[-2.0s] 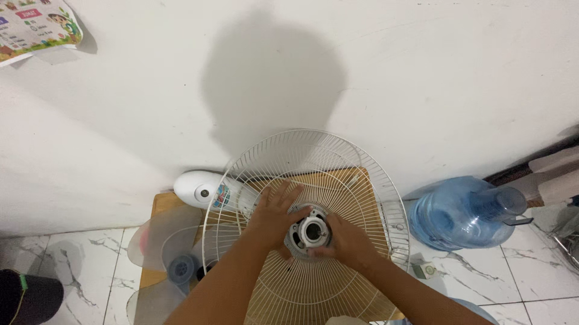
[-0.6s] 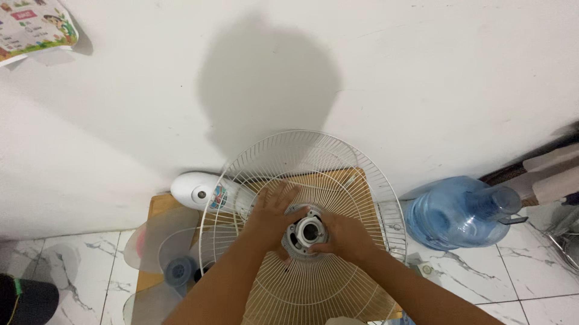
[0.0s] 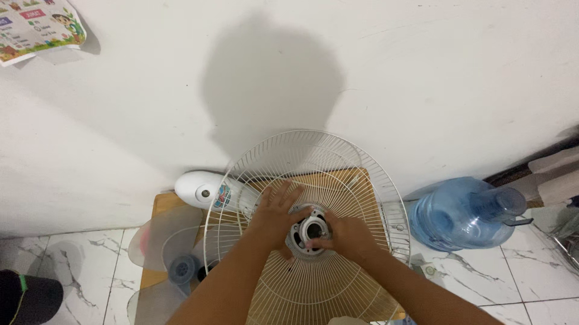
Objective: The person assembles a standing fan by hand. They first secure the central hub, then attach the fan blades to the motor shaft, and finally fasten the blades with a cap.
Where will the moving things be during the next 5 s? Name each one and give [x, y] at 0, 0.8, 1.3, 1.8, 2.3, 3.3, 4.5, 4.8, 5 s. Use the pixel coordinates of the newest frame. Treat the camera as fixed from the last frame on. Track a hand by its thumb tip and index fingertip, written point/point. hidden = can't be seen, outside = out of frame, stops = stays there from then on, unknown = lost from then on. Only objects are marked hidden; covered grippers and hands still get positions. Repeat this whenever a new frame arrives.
right hand: [313, 252]/[328, 221] [326, 253]/[312, 216] [323, 257]/[307, 213] [318, 262]/[308, 212] [322, 258]/[318, 211] [323, 260]/[310, 211] [319, 255]/[306, 215] [310, 250]/[321, 227] [323, 236]/[327, 231]

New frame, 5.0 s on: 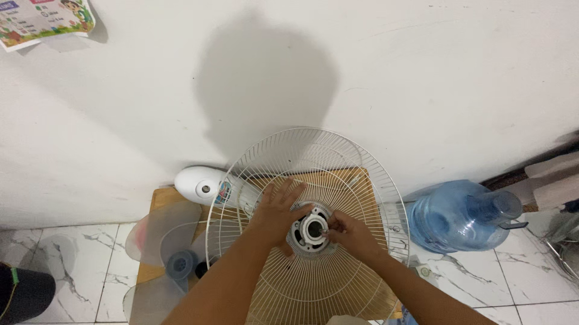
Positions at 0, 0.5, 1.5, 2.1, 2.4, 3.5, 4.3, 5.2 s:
right hand: [324, 235]/[327, 229] [324, 224]/[327, 233] [307, 232]/[308, 215] [322, 229]/[323, 218] [323, 247]/[312, 213] [331, 253]/[317, 210] [332, 233]/[336, 223] [323, 240]/[312, 215]

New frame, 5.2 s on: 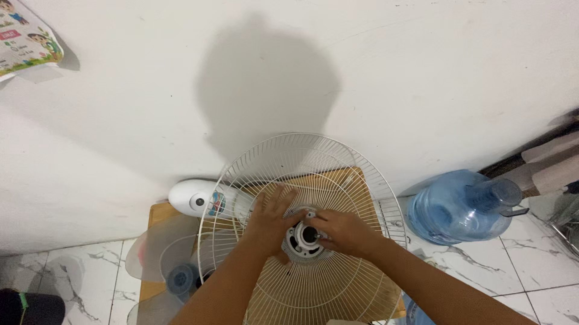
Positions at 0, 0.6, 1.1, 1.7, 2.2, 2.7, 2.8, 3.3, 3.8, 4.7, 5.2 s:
left hand: [284, 271]/[304, 211] [282, 271]/[304, 211] [281, 271]/[303, 211] [281, 269]/[305, 208] [284, 270]/[298, 196] stops
right hand: [315, 245]/[302, 220] [306, 255]/[309, 220] [316, 255]/[300, 217] [307, 260]/[307, 210] [300, 249]/[327, 228] [302, 250]/[322, 223] [298, 246]/[323, 218] [318, 253]/[302, 221] [307, 263]/[306, 208] [316, 254]/[311, 223] [322, 262]/[310, 220]

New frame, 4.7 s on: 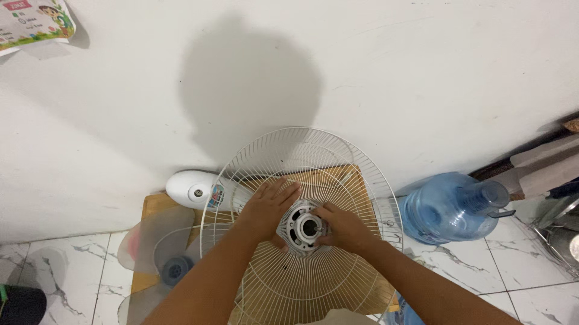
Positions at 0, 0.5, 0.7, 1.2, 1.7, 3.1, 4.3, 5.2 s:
left hand: [279, 256]/[298, 190] [279, 257]/[298, 191] [279, 258]/[298, 191] [280, 256]/[298, 190] [280, 255]/[299, 190] [303, 240]/[301, 193] [293, 248]/[300, 193] [291, 252]/[300, 193]
right hand: [314, 248]/[310, 218] [321, 256]/[309, 214] [318, 251]/[324, 234] [332, 234]/[324, 212] [324, 250]/[308, 214] [319, 246]/[313, 218] [309, 251]/[304, 219] [309, 252]/[311, 219]

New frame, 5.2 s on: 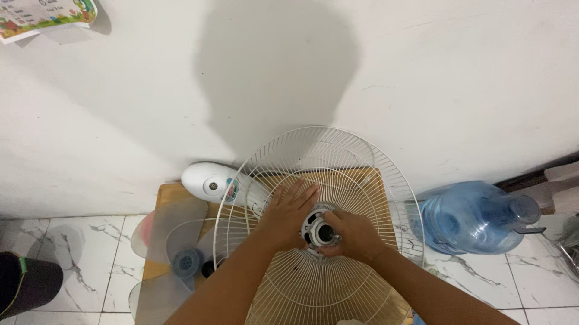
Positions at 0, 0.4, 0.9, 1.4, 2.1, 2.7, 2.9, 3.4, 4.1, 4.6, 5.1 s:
translucent three-blade fan propeller: [187, 263] [187, 263] [187, 263] [187, 263] [164, 289] [173, 262] [179, 265] [186, 251] [186, 251] [176, 256] [143, 270]
black fan blade cap: [209, 269] [209, 269] [209, 269] [209, 269] [209, 269] [209, 269] [209, 269] [227, 262] [213, 217] [206, 216] [206, 216]
left hand: [302, 252]/[316, 193] [303, 253]/[318, 193] [316, 236]/[317, 191] [306, 229]/[313, 190] [169, 246]/[162, 213] [168, 261]/[161, 244] [213, 260]/[218, 243] [233, 256]/[234, 242] [228, 223]/[224, 215] [216, 233]/[206, 222] [181, 237]/[179, 232]
right hand: [321, 253]/[325, 220] [310, 249]/[331, 217] [322, 253]/[330, 225] [322, 253]/[332, 227] [324, 245]/[322, 203] [338, 243]/[339, 214] [339, 257]/[339, 223] [358, 276]/[364, 253] [359, 288]/[362, 265] [336, 280]/[339, 257] [335, 277]/[338, 254]

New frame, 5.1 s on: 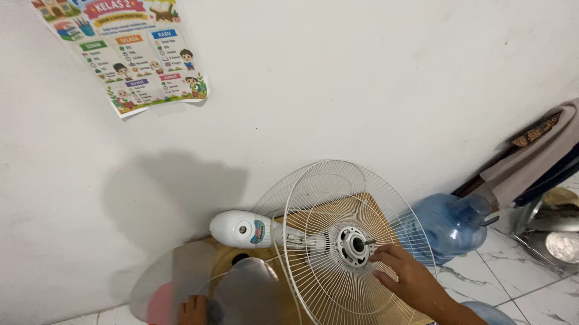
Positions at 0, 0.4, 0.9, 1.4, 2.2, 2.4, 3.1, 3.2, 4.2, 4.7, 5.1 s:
translucent three-blade fan propeller: [209, 312] [121, 306] outside [462, 245] [457, 226] [449, 227] [457, 233] [458, 231] [437, 224] [442, 242] [438, 218]
left hand: [208, 292]/[205, 288] [132, 309]/[114, 273] [274, 288]/[287, 235] [376, 252]/[401, 212] [376, 229]/[367, 176] [317, 212]/[291, 186] [284, 201]/[288, 194] [284, 194]/[288, 189] [277, 255]/[265, 212] [275, 261]/[265, 214] [278, 267]/[265, 215]
right hand: [374, 276]/[369, 258] [371, 270]/[366, 251] [440, 213]/[425, 209] [420, 233]/[417, 211] [389, 248]/[401, 202] [388, 251]/[400, 204] [378, 254]/[379, 197] [379, 249]/[381, 195] [432, 204]/[393, 204] [428, 218]/[383, 225] [425, 201]/[393, 205]

